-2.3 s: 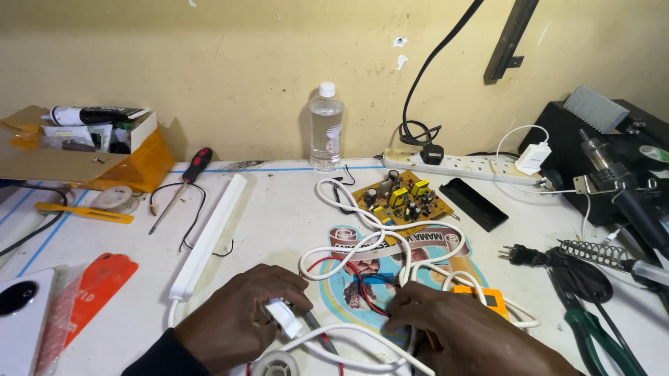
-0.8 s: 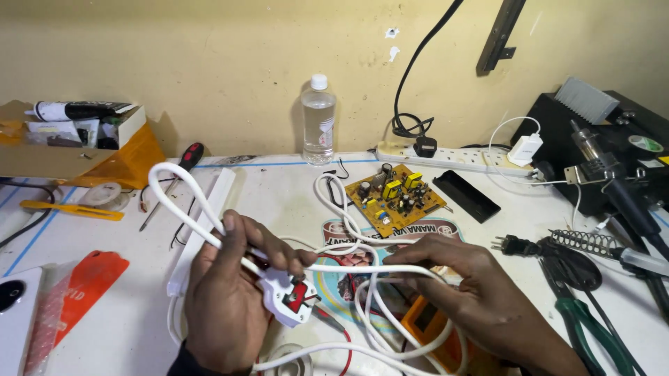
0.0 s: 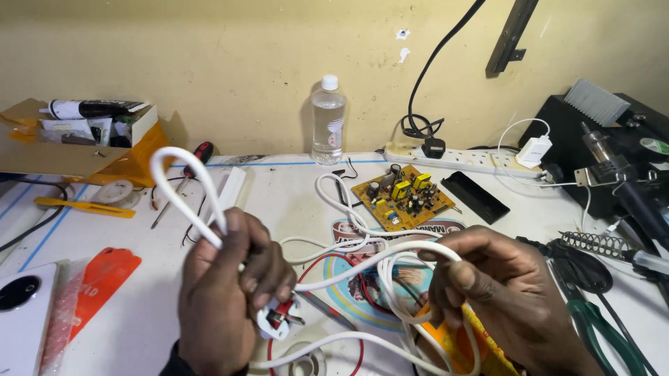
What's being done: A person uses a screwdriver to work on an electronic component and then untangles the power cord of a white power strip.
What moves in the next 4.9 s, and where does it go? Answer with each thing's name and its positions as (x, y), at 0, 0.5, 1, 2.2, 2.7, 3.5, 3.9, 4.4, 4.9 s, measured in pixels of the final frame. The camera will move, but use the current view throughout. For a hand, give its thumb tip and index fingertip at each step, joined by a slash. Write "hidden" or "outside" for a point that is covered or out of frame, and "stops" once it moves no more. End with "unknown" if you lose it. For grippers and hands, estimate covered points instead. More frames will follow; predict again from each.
white power cord with plug: (334, 277) (377, 271) (313, 273) (296, 269) (329, 246) (319, 208) (313, 207) (301, 263) (280, 269)
left hand: (239, 216)/(264, 248) (398, 308)/(389, 257) (210, 213)/(245, 236) (318, 277)/(280, 282) (296, 306)/(303, 276) (144, 222)/(132, 214) (80, 230)/(47, 236) (142, 218)/(139, 217) (193, 250)/(218, 237)
right hand: (457, 272)/(439, 259) (433, 279)/(414, 267) (358, 334)/(366, 307) (353, 257)/(340, 220) (444, 229)/(439, 207) (582, 168)/(601, 169) (561, 174)/(593, 173) (466, 198)/(470, 190) (349, 241)/(335, 228)

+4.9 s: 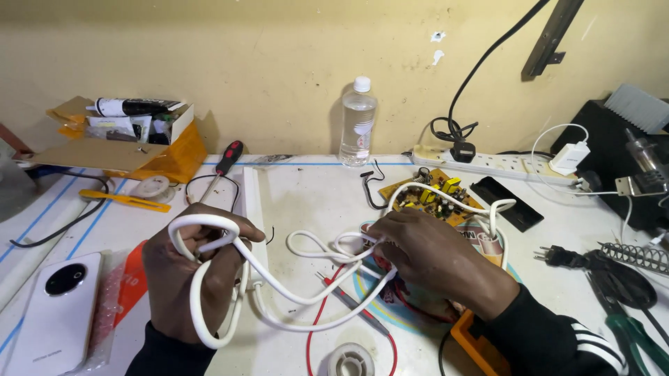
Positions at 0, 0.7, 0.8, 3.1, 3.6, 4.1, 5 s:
white power cord with plug: (314, 272) (409, 229) (398, 228) (321, 250) (337, 298) (367, 268) (369, 254)
left hand: (235, 250)/(259, 239) (314, 295)/(363, 310) (346, 297)/(373, 270) unknown
right hand: (381, 246)/(366, 233) (447, 183)/(437, 202) (444, 206)/(421, 215) (543, 176)/(532, 174) (410, 282)/(376, 267) (453, 227)/(421, 218) (427, 314)/(406, 274)

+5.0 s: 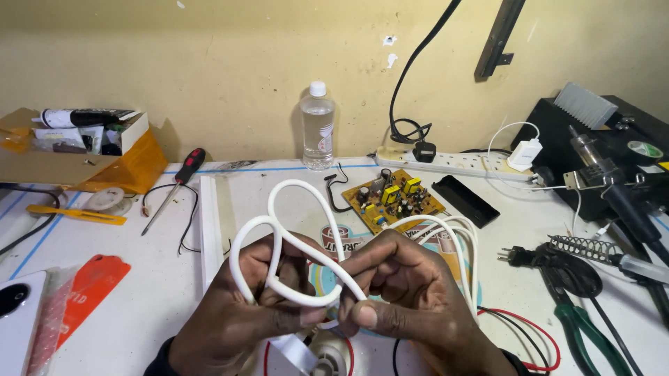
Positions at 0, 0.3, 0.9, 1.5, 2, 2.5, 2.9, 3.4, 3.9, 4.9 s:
white power cord with plug: (308, 256) (304, 262) (319, 269) (322, 291) (320, 292) (338, 298) (334, 296) (330, 299) (268, 283) (327, 299)
left hand: (321, 316)/(330, 257) (297, 287)/(326, 274) (286, 264)/(338, 275) (327, 273)/(344, 284) (359, 307)/(352, 273) (364, 350)/(360, 274) (372, 318)/(384, 253) (369, 332)/(372, 279) (299, 280)/(272, 272) (363, 307)/(371, 283)
right hand: (358, 313)/(346, 275) (353, 310)/(350, 269) (410, 223)/(393, 208) (368, 294)/(352, 300) (345, 303)/(336, 266) (367, 267)/(363, 289) (369, 271)/(359, 256) (358, 276)/(355, 257) (353, 272)/(346, 257) (362, 320)/(365, 303)

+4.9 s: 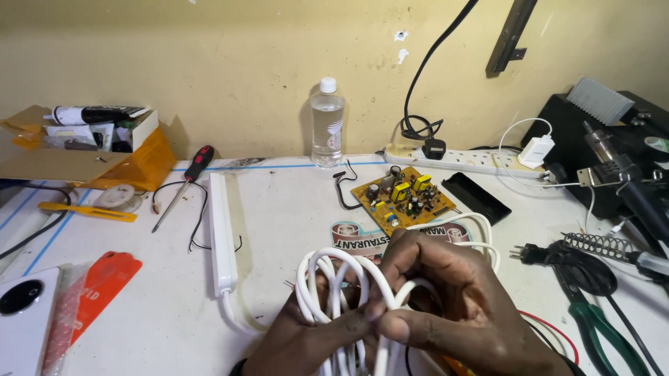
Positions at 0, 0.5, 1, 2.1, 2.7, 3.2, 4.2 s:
white power cord with plug: (345, 298) (366, 304) (308, 284) (302, 282) (272, 280) (216, 274) (319, 300)
right hand: (386, 319)/(386, 301) (386, 308)/(376, 265) (364, 307)/(350, 239) (392, 273)/(393, 251) (346, 286)/(337, 299) (370, 339)/(335, 303) (371, 280)/(361, 247)

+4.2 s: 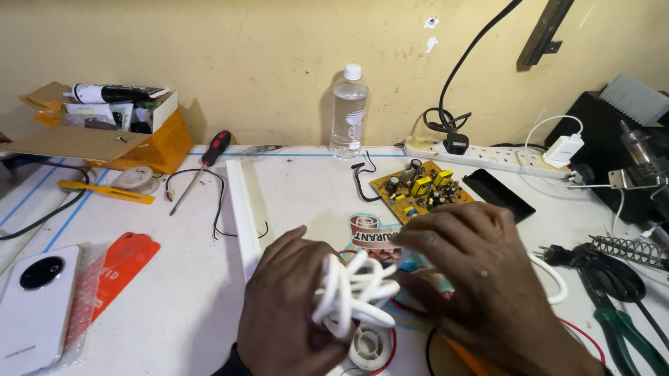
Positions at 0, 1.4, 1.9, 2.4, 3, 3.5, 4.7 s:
white power strip: (244, 217) (244, 217) (244, 217) (244, 217) (244, 217) (244, 217) (294, 225)
white power cord with plug: (350, 292) (228, 245) (291, 276) (380, 272) (402, 266) (396, 284) (408, 283)
left hand: (357, 311)/(337, 286) (249, 210)/(245, 223) (364, 273)/(339, 262) (373, 228)/(383, 215) (337, 250)/(354, 265) (368, 269)/(363, 223) (315, 253)/(268, 217)
right hand: (402, 275)/(393, 241) (339, 341)/(323, 313) (369, 372)/(360, 288) (357, 290)/(374, 253) (375, 294)/(392, 239) (341, 323)/(370, 275) (354, 309)/(364, 293)

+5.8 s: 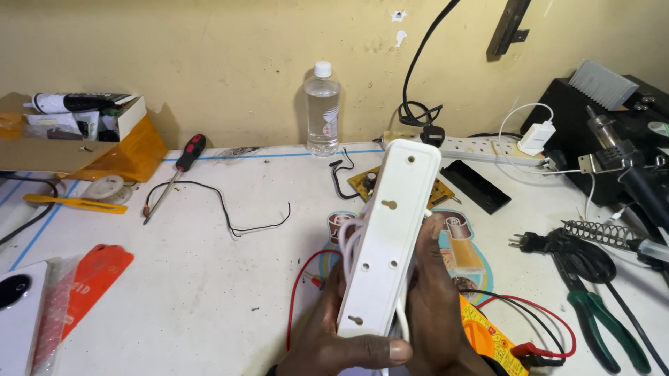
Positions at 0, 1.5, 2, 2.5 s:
white power strip: (385, 245) (345, 277) (40, 298) (46, 257)
white power cord with plug: (355, 256) (383, 277) (85, 306) (82, 270)
right hand: (435, 216)/(352, 215) (376, 290)/(336, 237) (364, 303)/(352, 264) (499, 199)/(494, 195)

